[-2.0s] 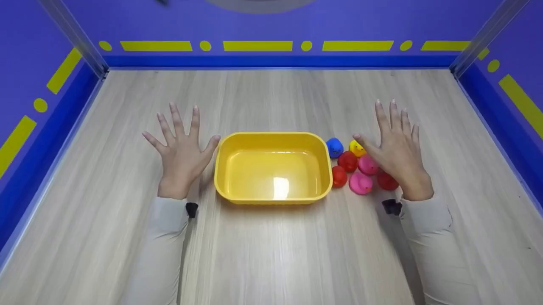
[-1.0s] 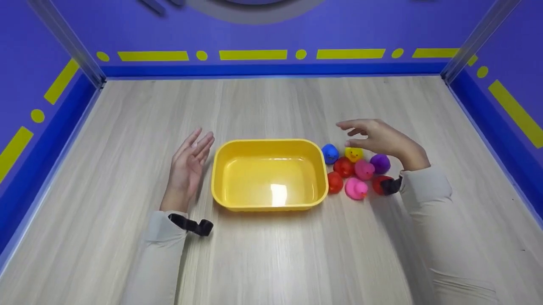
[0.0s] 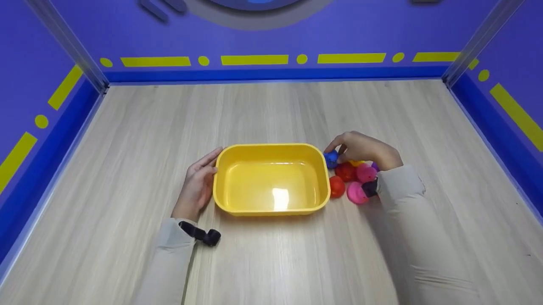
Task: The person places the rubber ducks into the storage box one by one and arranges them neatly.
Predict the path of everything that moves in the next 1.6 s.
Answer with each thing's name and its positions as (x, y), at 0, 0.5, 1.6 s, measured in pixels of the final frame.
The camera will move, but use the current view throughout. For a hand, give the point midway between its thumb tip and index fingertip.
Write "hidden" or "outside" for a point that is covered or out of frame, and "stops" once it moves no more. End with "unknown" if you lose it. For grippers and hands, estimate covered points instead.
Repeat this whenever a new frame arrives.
blue rubber duck: (331, 158) (331, 159) (326, 145)
right hand: (334, 162) (334, 163) (328, 150)

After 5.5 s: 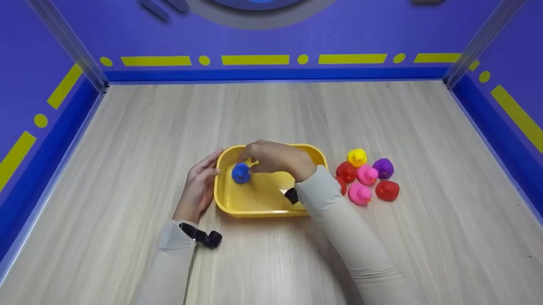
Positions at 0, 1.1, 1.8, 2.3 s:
right hand: (248, 173) (316, 154) (346, 154) (358, 159)

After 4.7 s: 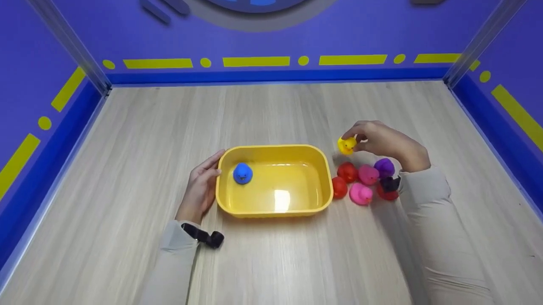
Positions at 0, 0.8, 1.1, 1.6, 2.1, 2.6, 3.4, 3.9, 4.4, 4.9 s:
yellow rubber duck: (346, 146) (326, 143) (317, 142) (301, 147) (285, 154) (274, 161) (263, 171) stops
right hand: (351, 150) (330, 147) (322, 148) (305, 150) (290, 158) (277, 164) (265, 173) (264, 174) (267, 172) (286, 164)

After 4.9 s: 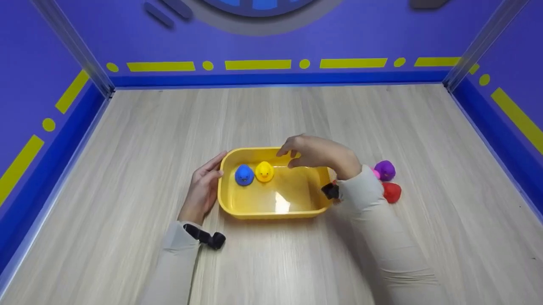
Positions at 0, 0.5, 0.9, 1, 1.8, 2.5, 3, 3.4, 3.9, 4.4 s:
right hand: (288, 166) (319, 162) (330, 166) (331, 167) (343, 174) (351, 179) (354, 179) (355, 178) (356, 176) (355, 174)

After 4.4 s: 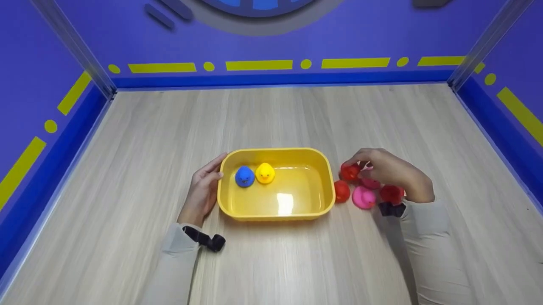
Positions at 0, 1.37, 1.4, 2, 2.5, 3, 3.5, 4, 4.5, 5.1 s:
red rubber duck: (350, 172) (340, 156) (339, 156) (317, 160) (303, 164) (291, 167) (286, 171) stops
right hand: (356, 175) (345, 162) (344, 161) (320, 165) (307, 168) (295, 171) (291, 174) (288, 175) (287, 177) (289, 171)

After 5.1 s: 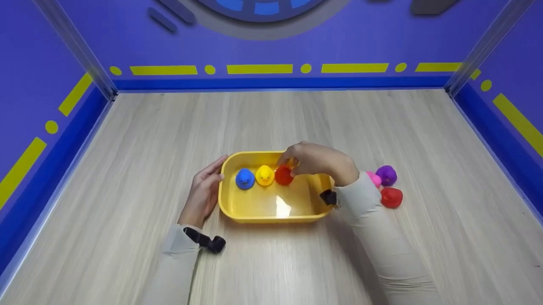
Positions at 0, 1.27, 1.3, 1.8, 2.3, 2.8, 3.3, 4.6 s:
right hand: (289, 174) (330, 171) (331, 171) (351, 171) (372, 172) (391, 175) (391, 178) (387, 173)

